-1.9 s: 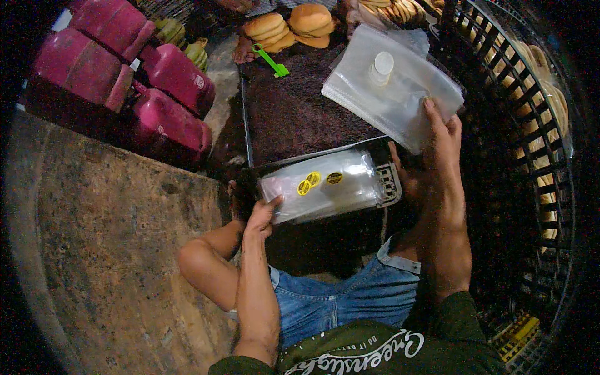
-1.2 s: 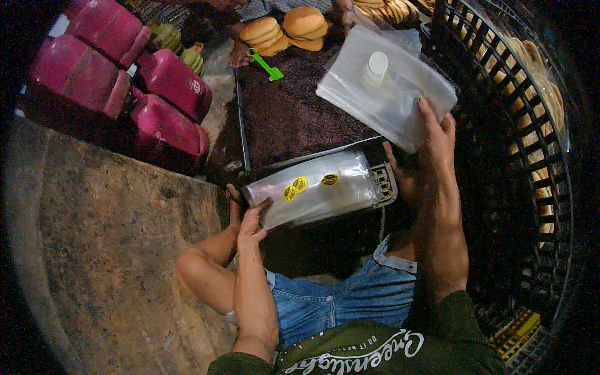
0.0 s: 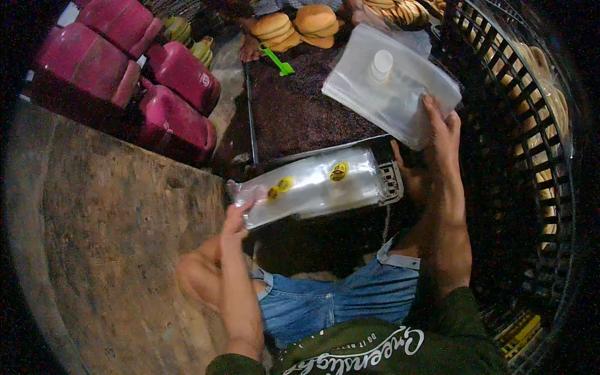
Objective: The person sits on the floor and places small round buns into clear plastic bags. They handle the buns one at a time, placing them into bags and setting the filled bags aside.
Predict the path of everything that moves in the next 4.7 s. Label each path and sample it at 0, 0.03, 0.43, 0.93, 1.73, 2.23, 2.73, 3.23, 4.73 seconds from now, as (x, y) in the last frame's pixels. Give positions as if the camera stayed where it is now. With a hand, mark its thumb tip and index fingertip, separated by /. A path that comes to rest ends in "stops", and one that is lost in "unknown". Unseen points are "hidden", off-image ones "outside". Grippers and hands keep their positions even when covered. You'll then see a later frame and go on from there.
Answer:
stack of clear plastic bags with white round stickers: (392, 85) (395, 85) (371, 92) (365, 97) (353, 87) (292, 111) (295, 72) (420, 49) (443, 76)
few clear plastic bags with yellow stickers: (279, 194) (273, 195) (162, 152) (200, 99) hidden hidden hidden hidden hidden
left hand: (250, 200)/(251, 198) (245, 201)/(244, 198) (147, 145)/(146, 150) (195, 97)/(194, 95) (244, 82)/(281, 77) (272, 127)/(264, 104) (211, 164)/(264, 113) (344, 202)/(326, 152) (302, 196)/(309, 169)
right hand: (427, 98)/(430, 97) (427, 99)/(431, 98) (407, 100)/(404, 98) (394, 103)/(392, 104) (389, 106)/(376, 98) (397, 124)/(356, 107) (339, 106)/(340, 74) (429, 55)/(431, 53) (450, 86)/(456, 85)

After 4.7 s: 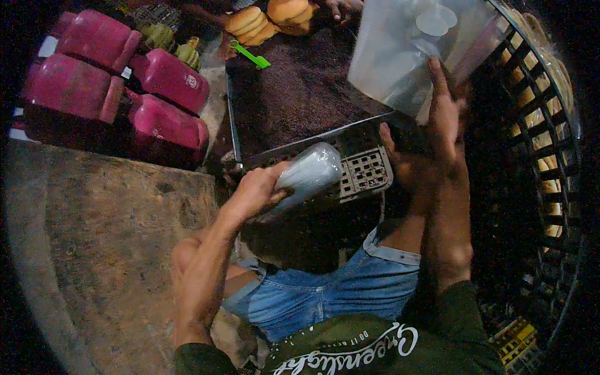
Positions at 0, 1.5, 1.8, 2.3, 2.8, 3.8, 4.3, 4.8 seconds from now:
stack of clear plastic bags with white round stickers: (422, 52) (400, 50) (406, 47) (405, 45) (413, 54) (404, 62) (392, 63) (395, 64)
left hand: (281, 195)/(287, 166) (312, 219)/(295, 177) (307, 207)/(300, 178) (260, 182)/(252, 189) (266, 184)/(262, 189) (256, 177)/(271, 175) (259, 189)/(263, 177) (249, 176)/(237, 180)
right hand: (430, 62)/(441, 60) (412, 64)/(422, 64) (418, 60)/(426, 61) (417, 64)/(425, 65) (422, 64)/(426, 66) (421, 62)/(427, 62) (403, 65)/(422, 50) (409, 67)/(430, 60)

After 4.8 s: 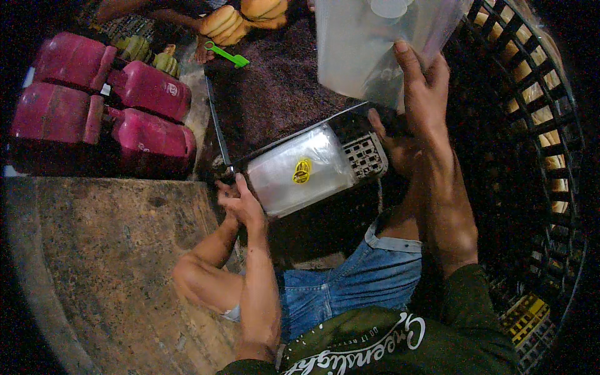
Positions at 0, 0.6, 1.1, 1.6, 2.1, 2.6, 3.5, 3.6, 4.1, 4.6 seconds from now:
stack of clear plastic bags with white round stickers: (384, 45) (329, 59) (292, 209) (261, 177) (288, 117) (374, 30) (368, 36) (364, 38) stops
stack of clear plastic bags with yellow stickers: (300, 172) (282, 176) stops
left hand: (243, 175)/(231, 181) (295, 162)/(260, 141) (225, 195)/(243, 174) (223, 206)/(224, 190) (279, 179)/(277, 176) (258, 184)/(256, 190) (266, 180)/(257, 181) (263, 183)/(260, 182) (269, 179)/(264, 179) (275, 180)/(269, 188)
right hand: (399, 46)/(418, 39) (357, 68)/(355, 56) (314, 202)/(301, 182) (334, 89)/(274, 128) (331, 95)/(327, 83) (426, 38)/(428, 40) (422, 42)/(422, 47) (416, 45)/(417, 50) stops

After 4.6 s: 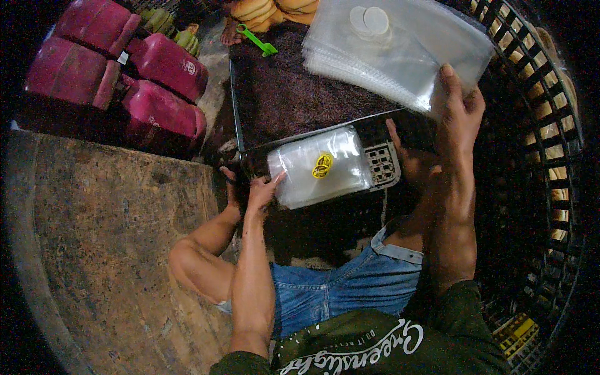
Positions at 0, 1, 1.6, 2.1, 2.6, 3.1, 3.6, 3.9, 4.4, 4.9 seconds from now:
stack of clear plastic bags with white round stickers: (397, 52) (385, 55) (354, 61) (338, 58) (331, 58) (404, 51) (395, 53) (402, 59) (389, 67) (372, 66)
left hand: (285, 175)/(275, 183) (205, 200)/(210, 198) (364, 90)/(358, 88) (241, 86)/(248, 73) (250, 91)/(265, 70) (289, 171)/(276, 176) (345, 189)/(344, 148) (338, 181)/(340, 146) (362, 178)/(357, 144) (325, 183)/(312, 162)
right hand: (446, 66)/(444, 71) (437, 70)/(436, 72) (388, 84)/(390, 74) (403, 87)/(386, 78) (389, 75)/(379, 70) (441, 66)/(438, 65) (431, 70)/(433, 68) (437, 77)/(436, 78) (429, 77)/(424, 76) (417, 79)/(409, 78)

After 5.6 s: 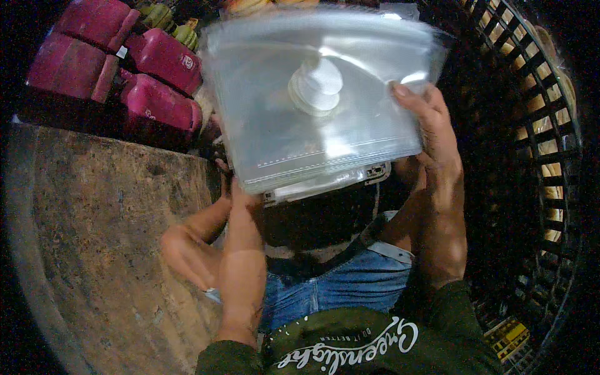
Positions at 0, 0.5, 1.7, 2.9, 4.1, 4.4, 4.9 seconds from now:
stack of clear plastic bags with white round stickers: (323, 101) (312, 152) (310, 163) (316, 159) (311, 164) stops
single clear plastic bag with round sticker: hidden hidden hidden hidden (319, 73) (285, 100) (268, 90)
left hand: (254, 125)/(269, 129) (288, 166)/(282, 165) (339, 149)/(327, 125) (284, 154)/(255, 156) (245, 81)/(262, 73) (217, 90)/(230, 94) (225, 105)/(238, 90)
right hand: (397, 83)/(385, 84) (337, 142)/(355, 131) (350, 124)/(369, 103) (344, 133)/(368, 119) (368, 104)/(367, 97) (336, 100)/(347, 80) (318, 86)/(318, 81)

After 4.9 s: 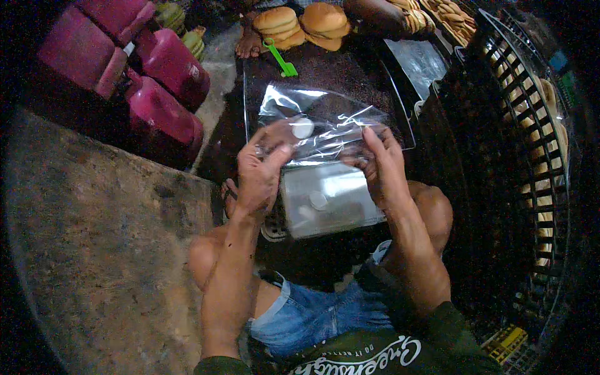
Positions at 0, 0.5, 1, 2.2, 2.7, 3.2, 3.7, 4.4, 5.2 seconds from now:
single clear plastic bag with round sticker: (319, 124) (316, 112) (320, 135) (291, 122) (316, 118) (339, 121) (385, 94) (358, 108) (332, 116)
left hand: (274, 134)/(285, 118) (301, 138)/(310, 136) (293, 132)/(297, 130) (251, 126)/(255, 129) (287, 138)/(288, 135) (281, 132)/(288, 132) (311, 180)/(292, 163) (306, 157)/(307, 149) (274, 137)/(293, 129)
right hand: (370, 128)/(362, 120) (367, 144)/(354, 135) (348, 163)/(345, 164) (390, 134)/(362, 136) (364, 153)/(361, 152) (372, 147)/(369, 148) (410, 134)/(406, 132) (388, 141)/(385, 138) (373, 146)/(370, 144)

